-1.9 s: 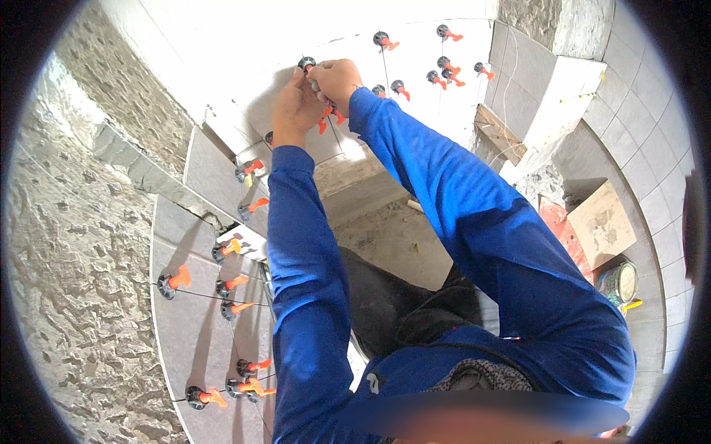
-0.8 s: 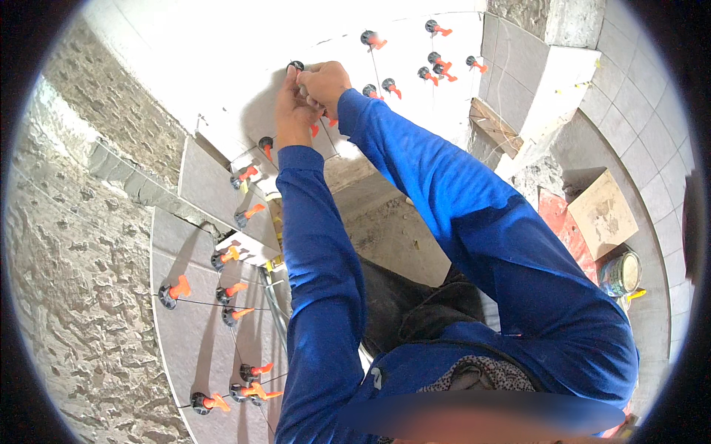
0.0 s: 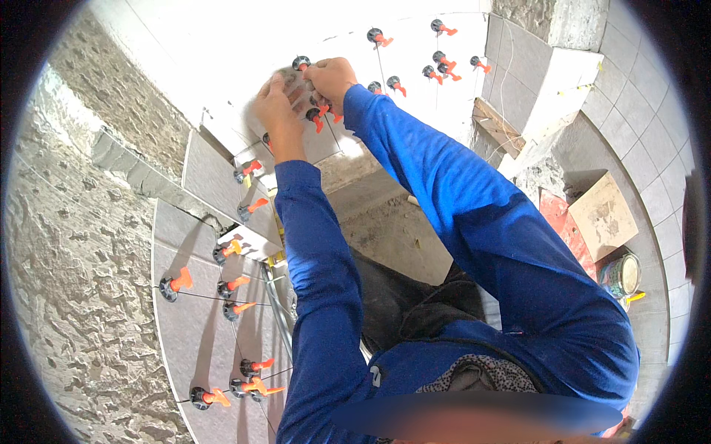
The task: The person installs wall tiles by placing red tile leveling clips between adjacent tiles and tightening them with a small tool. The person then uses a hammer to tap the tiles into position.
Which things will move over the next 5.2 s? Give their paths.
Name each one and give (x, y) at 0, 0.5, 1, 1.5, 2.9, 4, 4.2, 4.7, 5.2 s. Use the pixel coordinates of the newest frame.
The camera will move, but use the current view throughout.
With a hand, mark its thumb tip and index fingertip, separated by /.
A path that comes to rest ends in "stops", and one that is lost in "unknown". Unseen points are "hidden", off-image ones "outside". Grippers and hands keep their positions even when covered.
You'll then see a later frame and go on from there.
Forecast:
left hand: (278, 77)/(284, 76) (251, 106)/(233, 105) (255, 111)/(231, 105) (256, 112)/(228, 104) (282, 105)/(272, 99) (301, 64)/(308, 64) (303, 63)/(307, 65) (295, 70)/(300, 74) (300, 62)/(295, 71)
right hand: (305, 72)/(303, 79) (305, 74)/(305, 77) (301, 71)/(305, 76) (301, 73)/(305, 76) (306, 73)/(309, 77) (313, 69)/(318, 74) (311, 68)/(315, 74) (302, 69)/(305, 73) (304, 67)/(313, 71)

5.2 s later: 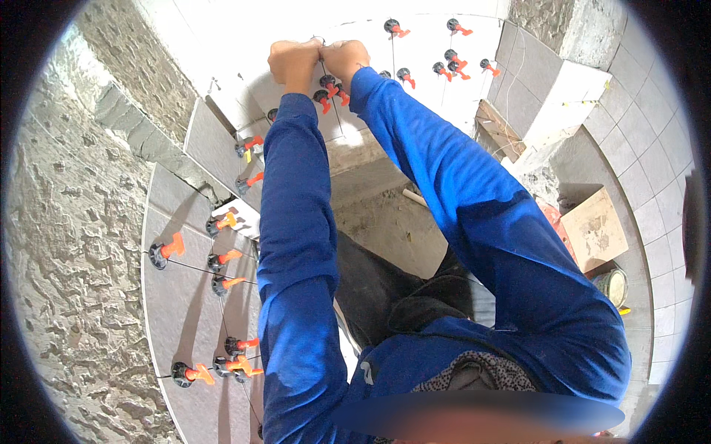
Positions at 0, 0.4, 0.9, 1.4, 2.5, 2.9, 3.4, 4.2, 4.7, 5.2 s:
small dark grey shim: hidden hidden hidden hidden (223, 109) (225, 107) (241, 105) (242, 107) (235, 108) (236, 106)
left hand: (314, 44)/(308, 52) (306, 49)/(323, 47) (304, 48)/(320, 45) (301, 47)/(316, 47) (233, 111)/(219, 105) (238, 110)/(229, 102) (250, 109)/(241, 100) (248, 115)/(240, 100) (244, 117)/(237, 102) (244, 111)/(233, 101)
right hand: (318, 49)/(325, 55) (318, 50)/(322, 54) (318, 49)/(323, 55) (317, 50)/(322, 56) (481, 47)/(483, 44) (485, 47)/(483, 42) (491, 48)/(488, 45) (489, 51)/(484, 42) (486, 56)/(485, 57) (492, 54)/(487, 40)

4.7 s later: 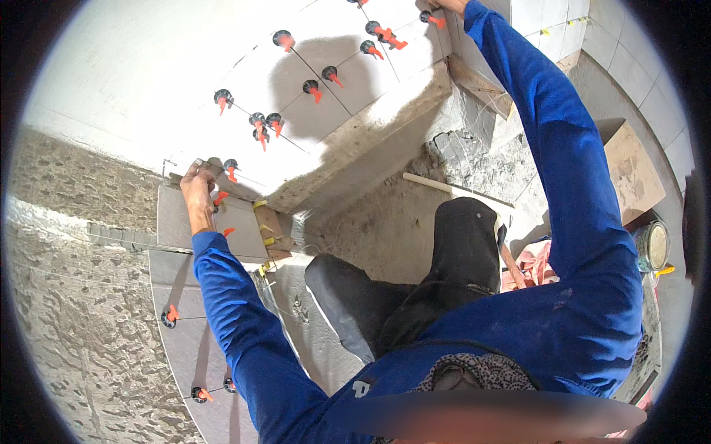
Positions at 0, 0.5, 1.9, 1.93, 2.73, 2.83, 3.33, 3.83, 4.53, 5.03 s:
small dark grey shim: (201, 168) (198, 169) (349, 214) (348, 214) (330, 229) (316, 221) (198, 161) (208, 152) (189, 161) (202, 165)
left hand: (209, 174)/(202, 160) (204, 172)/(195, 164) (355, 211)/(354, 215) (354, 211)/(353, 215) (339, 228)/(332, 222) (324, 218)/(318, 214) (206, 154)/(198, 155) (212, 145)/(205, 149) (193, 156)/(189, 158) (209, 158)/(201, 156)
right hand: (432, 5)/(432, 7) (433, 1)/outside (410, 197)/(409, 193) (410, 197)/(410, 193) (403, 207)/(400, 198) (403, 206)/(400, 196) (393, 187)/(390, 182) (404, 166)/(403, 168) (533, 265)/(534, 263) (524, 295)/(545, 283)

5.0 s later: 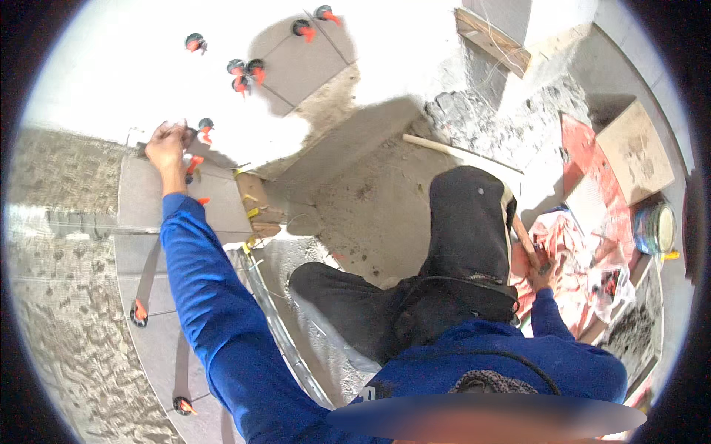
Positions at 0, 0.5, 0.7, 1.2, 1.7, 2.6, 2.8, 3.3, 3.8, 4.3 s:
rubber mallet with wooden handle: (530, 251) (524, 257) (522, 258) (551, 208) (523, 166) (376, 194) (355, 195) (295, 184) (276, 162) (269, 172)
right hand: (532, 269)/(554, 257) (521, 286)/(536, 270) (524, 284)/(538, 269) (575, 231)/(584, 216) (563, 218)/(574, 176) (421, 259)/(421, 197) (401, 278)/(407, 207) (328, 263)/(336, 206) (298, 240)/(309, 192) (293, 246)/(299, 199)

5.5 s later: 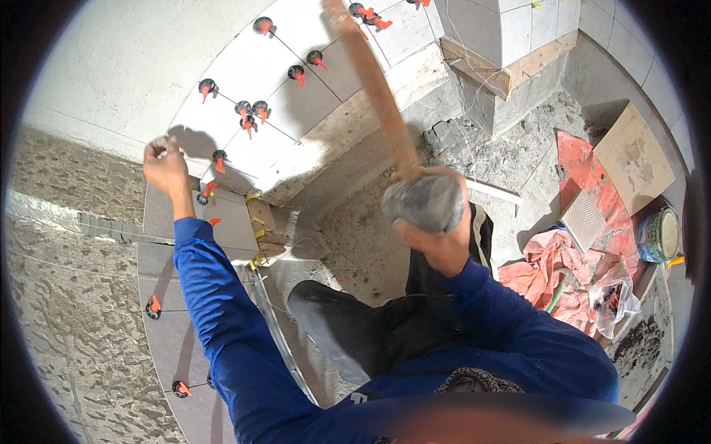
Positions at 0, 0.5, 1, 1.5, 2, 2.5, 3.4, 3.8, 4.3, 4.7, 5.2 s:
rubber mallet with wooden handle: (396, 133) (400, 117) (382, 109) (378, 112) (382, 102) (382, 94) (359, 88) (365, 103) (425, 124) (451, 107) (420, 128)
small dark grey shim: (162, 148) outside outside outside outside (259, 0) (256, 4) (250, 4) outside outside outside
left hand: (170, 137)/(163, 141) (277, 7)/outside (271, 7)/outside (268, 9)/outside (267, 5)/outside (258, 12)/(255, 8) (260, 14)/(254, 10) (254, 18)/(249, 14) outside outside outside
right hand: (399, 227)/(422, 172) (406, 188)/(426, 145) (389, 181)/(407, 141) (383, 181)/(402, 138) (392, 182)/(411, 135) (394, 170)/(413, 124) (375, 163)/(394, 114) (384, 189)/(400, 137) (435, 210)/(457, 160) (451, 189)/(476, 150) (437, 221)/(454, 170)

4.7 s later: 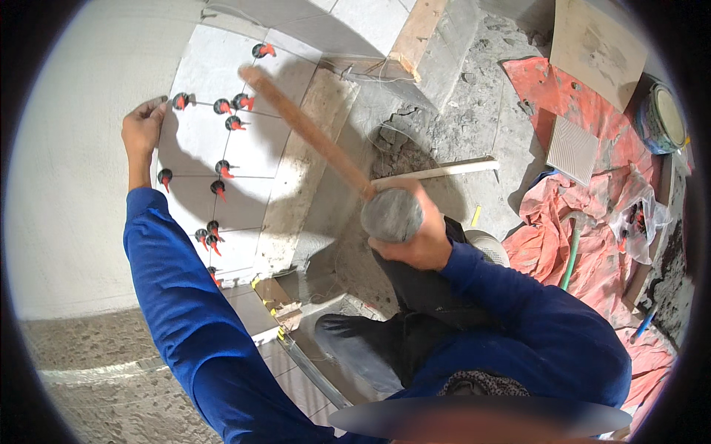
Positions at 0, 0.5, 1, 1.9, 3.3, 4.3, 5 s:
rubber mallet with wooden handle: (337, 161) (319, 201) (305, 121) (338, 131) (463, 144) (380, 189) (397, 249)
small dark grey shim: (157, 103) (159, 108) (162, 104) (158, 106) (161, 268) (171, 317) (198, 304)
left hand: (163, 104)/(160, 101) (163, 106)/(159, 108) (171, 102)/(167, 104) (165, 110)/(163, 103) (169, 280)/(160, 266) (175, 303)/(167, 307) (197, 299)/(197, 296)
right hand: (375, 242)/(383, 188) (377, 274)/(368, 224) (347, 200)/(350, 145) (395, 208)/(395, 149) (508, 209)/(504, 153) (439, 222)/(414, 177) outside/(509, 233)

